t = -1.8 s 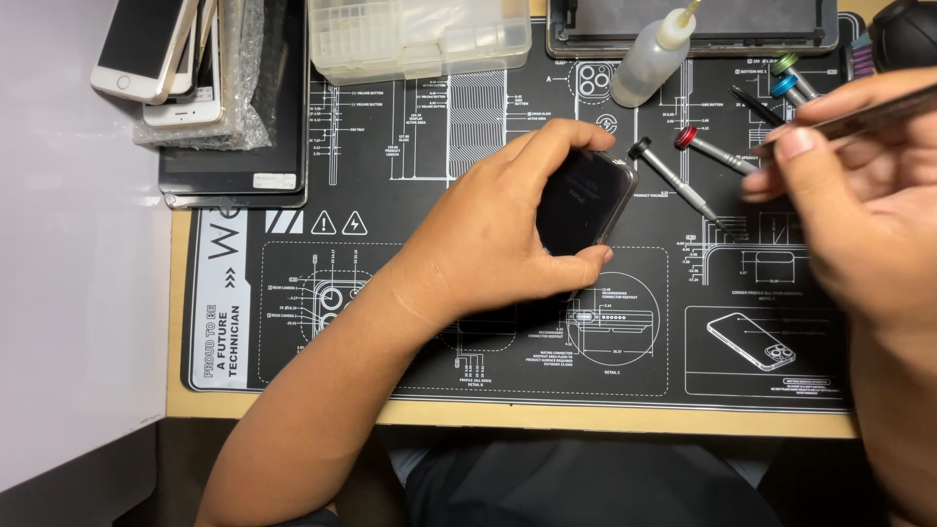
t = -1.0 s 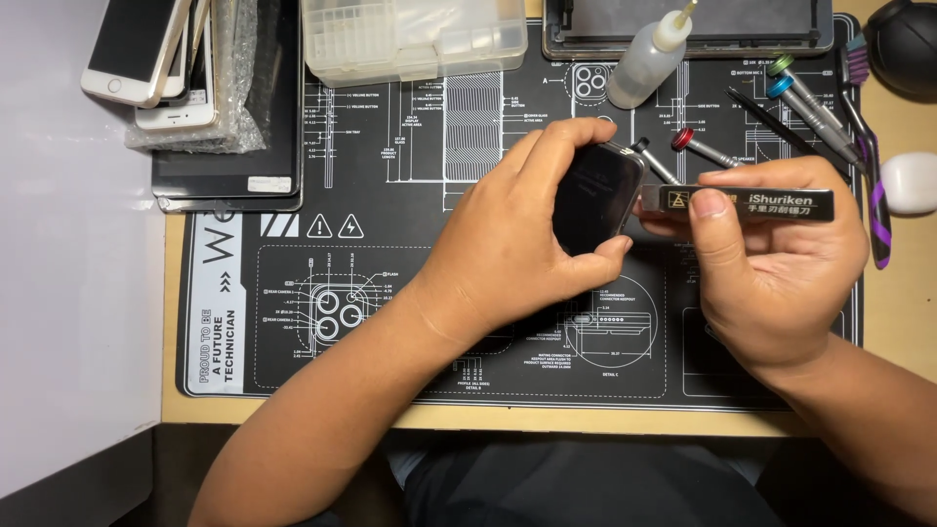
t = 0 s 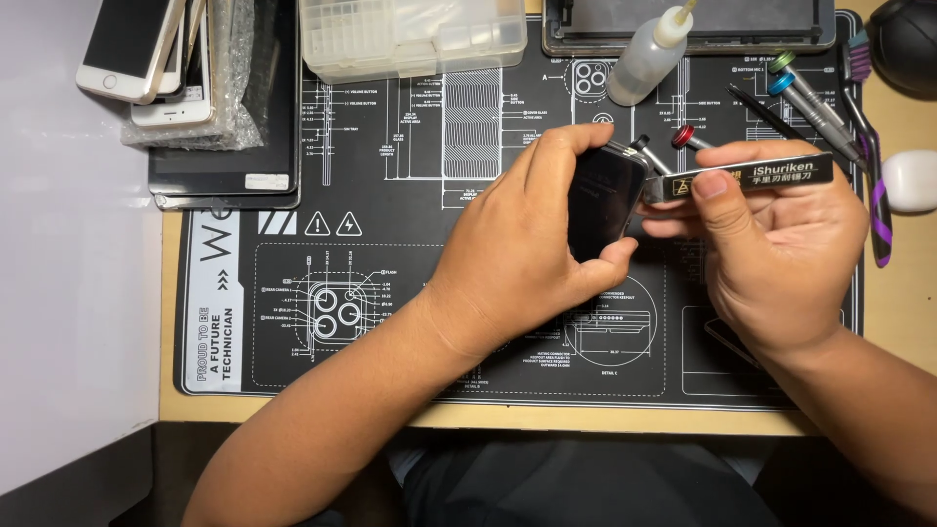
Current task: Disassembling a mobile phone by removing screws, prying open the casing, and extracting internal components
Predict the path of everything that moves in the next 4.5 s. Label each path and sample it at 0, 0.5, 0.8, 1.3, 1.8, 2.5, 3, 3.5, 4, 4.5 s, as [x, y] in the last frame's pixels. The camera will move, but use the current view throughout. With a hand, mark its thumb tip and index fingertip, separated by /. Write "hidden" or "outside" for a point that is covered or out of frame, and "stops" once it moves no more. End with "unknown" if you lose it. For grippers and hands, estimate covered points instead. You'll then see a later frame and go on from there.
phone body with battery: [609, 193] [618, 192] [619, 200] [626, 192] [626, 195] [626, 190] [629, 185] [639, 174] [644, 172] [650, 180]
phone screen panel: [602, 202] [608, 206] [608, 212] [617, 205] [617, 208] [616, 209] [614, 208] [618, 204] [620, 198] [622, 207]
flat black iShuriken pry tool: [739, 179] [752, 221] [750, 229] [754, 218] [755, 226] [759, 223] [755, 246] [773, 197] [776, 205] [789, 245]
left hand: [625, 250]/[601, 138] [624, 256]/[601, 148] [600, 271]/[628, 149] [615, 256]/[628, 131] [618, 259]/[624, 139] [622, 256]/[609, 149] [609, 243]/[624, 132] [611, 241]/[630, 135] [613, 239]/[635, 126] [609, 242]/[634, 134]
right hand: [701, 170]/[704, 161] [709, 204]/[734, 195] [706, 212]/[729, 203] [675, 203]/[721, 194] [696, 203]/[738, 201] [696, 202]/[735, 198] [700, 224]/[727, 214] [706, 190]/[736, 183] [706, 195]/[731, 189] [732, 214]/[739, 205]

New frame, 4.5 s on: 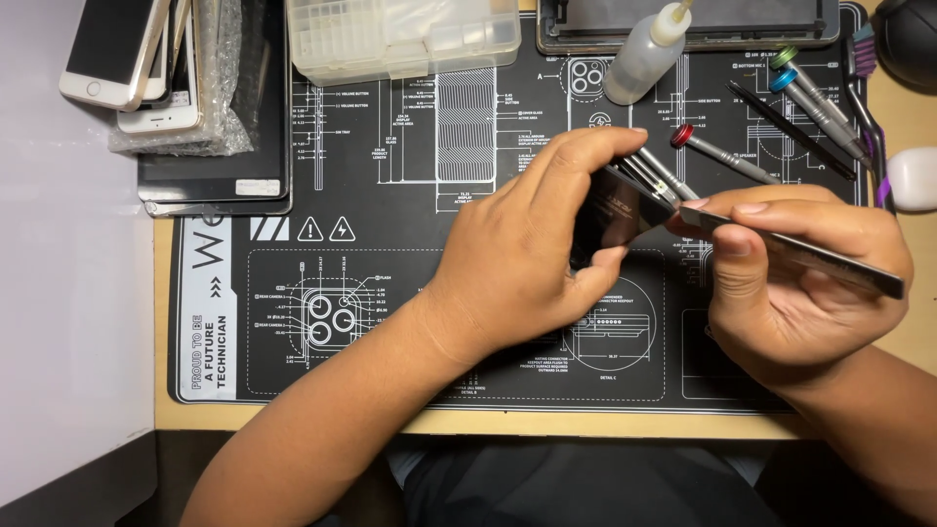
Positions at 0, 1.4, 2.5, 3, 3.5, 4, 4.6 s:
phone body with battery: [647, 184] [649, 194] [663, 273] [669, 291] [660, 260] [652, 267] [653, 243]
phone screen panel: [618, 212] [624, 227] [624, 297] [627, 315] [617, 289] [613, 292] [614, 270]
flat black iShuriken pry tool: [791, 252] [804, 237] [811, 403] [796, 429] [780, 404] [810, 363] [807, 318]
left hand: [606, 247]/[630, 138] [616, 261]/[606, 145] [617, 251]/[656, 183] [617, 283]/[662, 197] [631, 280]/[651, 171] [641, 272]/[655, 181] [610, 217]/[645, 161]
right hand: [731, 219]/[739, 210] [720, 222]/[745, 217] [730, 348]/[723, 315] [713, 381]/[760, 387] [696, 347]/[738, 342] [725, 333]/[720, 324] [720, 301]/[718, 284]

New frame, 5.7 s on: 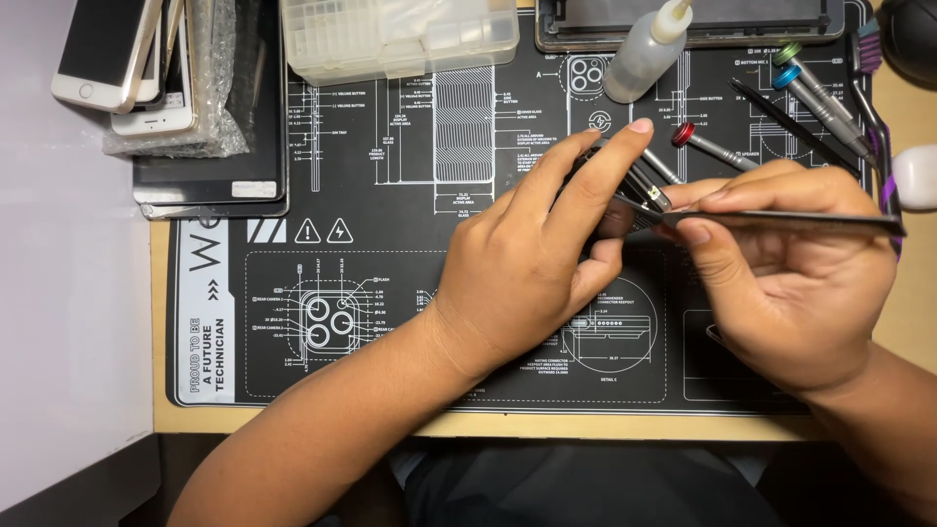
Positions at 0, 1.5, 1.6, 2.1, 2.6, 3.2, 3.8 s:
phone body with battery: [638, 183] [620, 170] [620, 168] [623, 168] [583, 144] [524, 137] [537, 207]
phone screen panel: [616, 214] [600, 211] [599, 210] [598, 206] [558, 187] [507, 165] [539, 204]
flat black iShuriken pry tool: [780, 221] [758, 243] [759, 238] [772, 225] [801, 144] [748, 184] hidden
left hand: [590, 227]/[637, 137] [589, 247]/[583, 116] [590, 248]/[585, 111] [596, 247]/[593, 109] [577, 230]/[556, 85] [519, 206]/[487, 117] [528, 253]/[529, 163]
right hand: [689, 223]/[725, 205] [669, 224]/[706, 216] [670, 224]/[705, 213] [684, 215]/[725, 204] [743, 161]/[750, 144] [759, 223]/[782, 197] [671, 201]/[694, 178]

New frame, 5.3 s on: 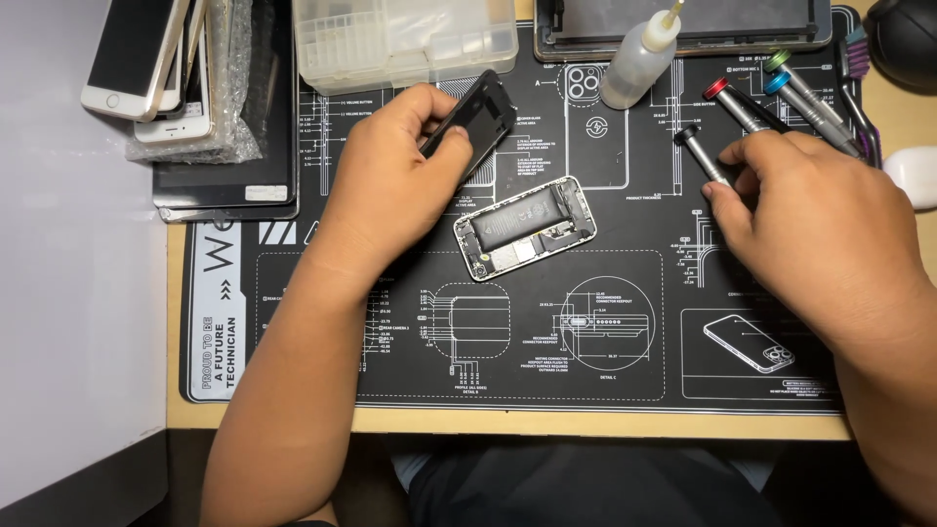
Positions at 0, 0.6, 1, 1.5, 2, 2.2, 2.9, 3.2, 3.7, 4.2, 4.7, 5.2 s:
phone body with battery: [524, 228] [524, 228] [524, 228] [527, 227] [528, 231] [533, 237] [534, 236] [535, 233] [541, 233] stops
red-capped screwdriver: [741, 114] [741, 114] [741, 114] [741, 114] [741, 114] [741, 114] [741, 114] [741, 114] [726, 113] [756, 154] [662, 213] [644, 226]
left hand: [456, 135]/[468, 135] [454, 130]/[479, 86] [464, 139]/[465, 101] [545, 236]/[502, 198] [528, 236]/[527, 201] [527, 223]/[545, 198] [513, 210]/[544, 196] [555, 275]/[527, 209] [510, 268]/[553, 202] [533, 265]/[551, 205] [523, 238]/[547, 206] [523, 240]/[544, 209]
right hand: [720, 192]/[736, 163] [720, 192]/[735, 170] [721, 191]/[736, 172] [719, 190]/[736, 171] [721, 192]/[732, 169] [721, 192]/[733, 168] [720, 190]/[734, 168] [709, 188]/[731, 161] [734, 126]/[741, 116] [710, 179]/[759, 137] [634, 236]/[713, 178] [619, 250]/[680, 208]

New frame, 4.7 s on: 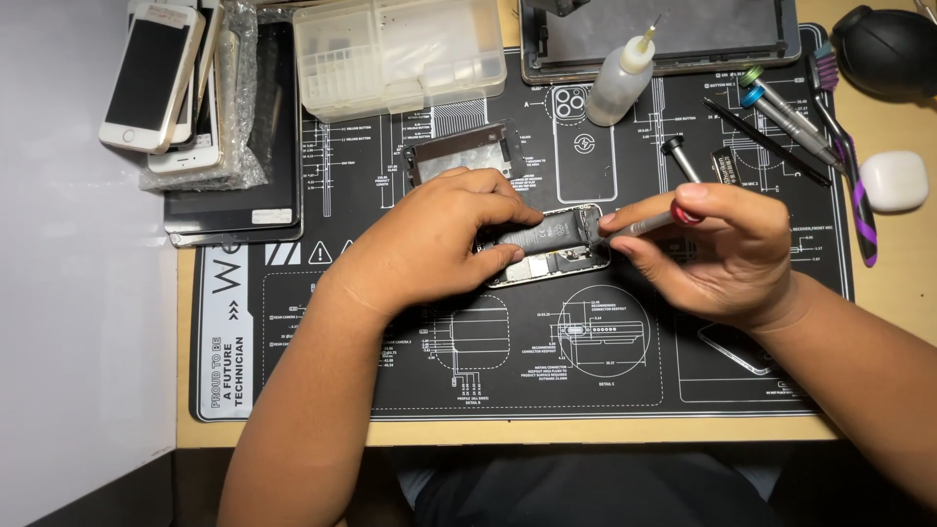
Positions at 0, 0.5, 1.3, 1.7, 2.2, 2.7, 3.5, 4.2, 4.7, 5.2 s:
red-capped screwdriver: [644, 225] [628, 238] [619, 249] [631, 252] [620, 242] [620, 236] [617, 229] [676, 160] [653, 157] [643, 166]
left hand: [516, 253]/[538, 222] [516, 255]/[536, 224] [513, 289]/[536, 224] stops
right hand: [621, 248]/[688, 192] [608, 262]/[660, 221] [620, 262]/[650, 238] [615, 267]/[676, 249] [599, 271]/[656, 220] [605, 261]/[655, 210] [618, 248]/[655, 193] [654, 167]/[669, 152] [641, 162]/[643, 151] [629, 172]/[624, 157]

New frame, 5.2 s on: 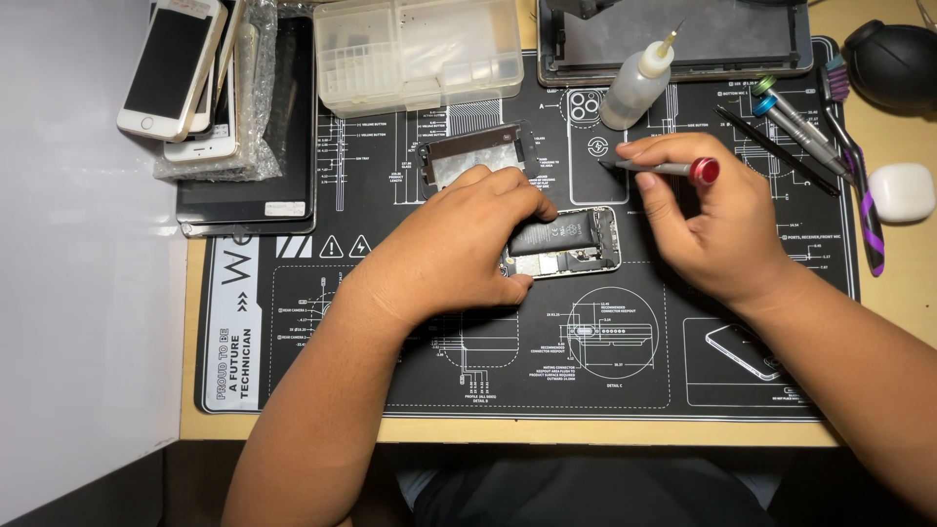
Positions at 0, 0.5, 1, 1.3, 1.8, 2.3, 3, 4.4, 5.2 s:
red-capped screwdriver: [659, 168] [633, 187] [689, 163] [690, 198] [636, 232] [636, 230] [655, 241] [660, 281] [663, 335]
left hand: [527, 285]/[548, 222] [527, 286]/[549, 221] [526, 282]/[543, 223] [528, 281]/[546, 222] [527, 282]/[537, 224] [527, 283]/[537, 223] [527, 282]/[540, 221] [526, 257]/[520, 218] [524, 255]/[516, 220]
right hand: [644, 174]/[640, 159] [613, 189]/[603, 169] [660, 167]/[636, 150] [651, 212]/[693, 142] [617, 253]/[663, 199] [615, 252]/[664, 198] [621, 259]/[661, 183] [621, 284]/[623, 274] [633, 305]/[624, 292]

